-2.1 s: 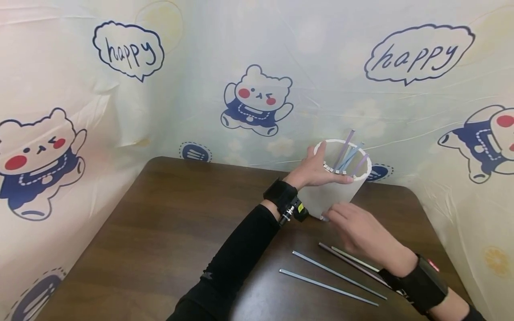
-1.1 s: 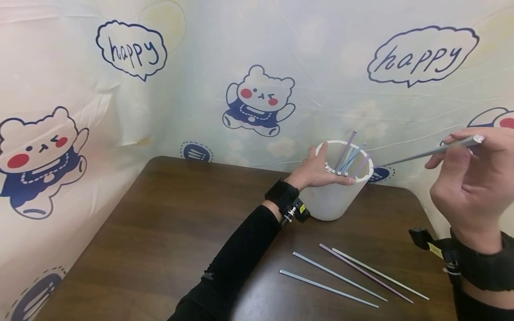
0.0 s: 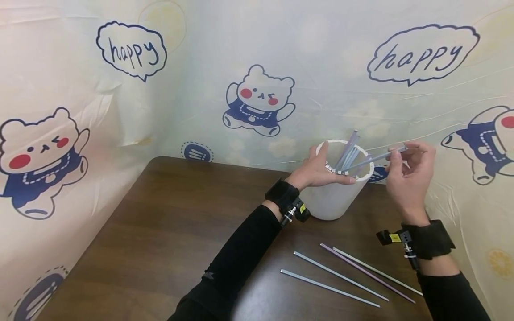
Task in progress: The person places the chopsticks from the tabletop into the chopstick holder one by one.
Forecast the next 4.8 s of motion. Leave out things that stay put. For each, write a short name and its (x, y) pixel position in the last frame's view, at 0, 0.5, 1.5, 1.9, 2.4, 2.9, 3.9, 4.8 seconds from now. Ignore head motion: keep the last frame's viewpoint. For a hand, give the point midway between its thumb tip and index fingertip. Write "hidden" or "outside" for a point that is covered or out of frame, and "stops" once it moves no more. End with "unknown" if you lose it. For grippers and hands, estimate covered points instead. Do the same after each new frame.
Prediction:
blue chopstick: (373, 160) (361, 165) (359, 169) stops
pale green chopstick: (381, 273) (381, 273) (381, 273) (381, 273) (371, 266) (333, 239) (383, 221) (426, 132)
right hand: (401, 146) (380, 160) (385, 173) (341, 233) (345, 253) (338, 244) (375, 190) (464, 102)

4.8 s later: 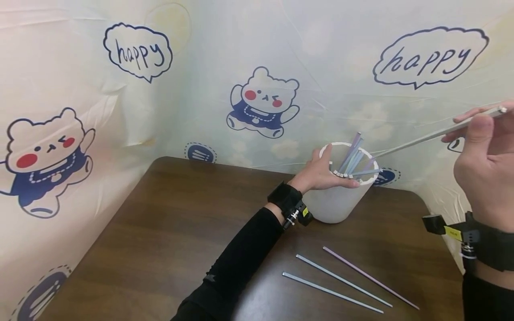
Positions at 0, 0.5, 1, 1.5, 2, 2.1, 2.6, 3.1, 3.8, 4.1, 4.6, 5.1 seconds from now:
pale green chopstick: (434, 136) (397, 137) (380, 147) (367, 158) (362, 165) stops
purple chopstick: (371, 277) (371, 277) (371, 277) (371, 277) (371, 277) (371, 277) (371, 277) (371, 277) (361, 269) (365, 261) (328, 226) (352, 204)
right hand: (473, 106) (428, 114) (405, 128) (382, 146) (374, 156) (381, 151) (366, 185) (328, 243) (333, 254) (332, 248) (332, 233) (349, 208)

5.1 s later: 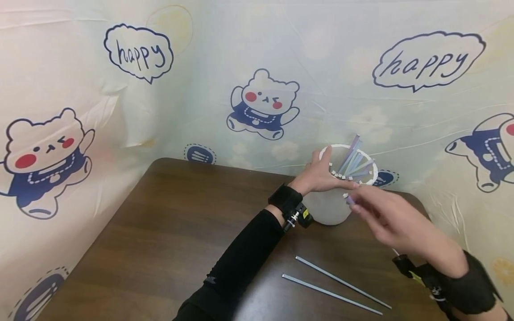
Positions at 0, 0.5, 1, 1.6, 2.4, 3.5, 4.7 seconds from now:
purple chopstick: (353, 205) (406, 170) (394, 138) (363, 152) (355, 160) (352, 165) hidden
blue chopstick: (343, 283) (343, 283) (343, 283) (343, 283) (343, 283) (343, 283) (302, 256)
right hand: (350, 209) (425, 153) (423, 123) (378, 139) (363, 152) (356, 200) (303, 259)

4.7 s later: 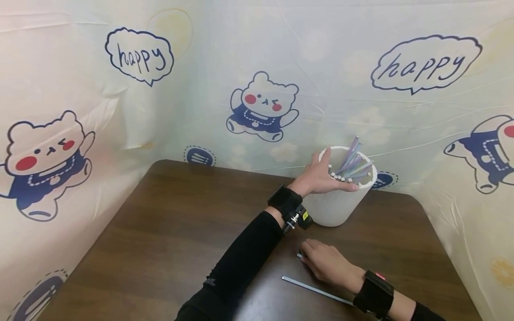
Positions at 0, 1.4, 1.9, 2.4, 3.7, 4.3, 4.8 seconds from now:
blue chopstick: (302, 258) hidden (406, 125) (373, 134) (360, 154) (354, 160) (353, 162)

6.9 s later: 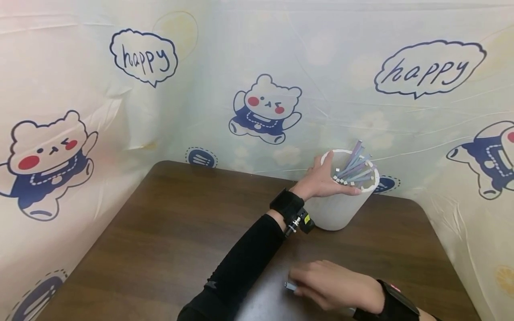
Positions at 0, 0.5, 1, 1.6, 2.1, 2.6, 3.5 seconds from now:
blue chopstick: (294, 287) (350, 278) (406, 208) (428, 134) (406, 137) (382, 150) (364, 162)
right hand: (294, 295) (335, 261) (440, 176) (484, 111) (449, 118) (408, 132) (384, 154)

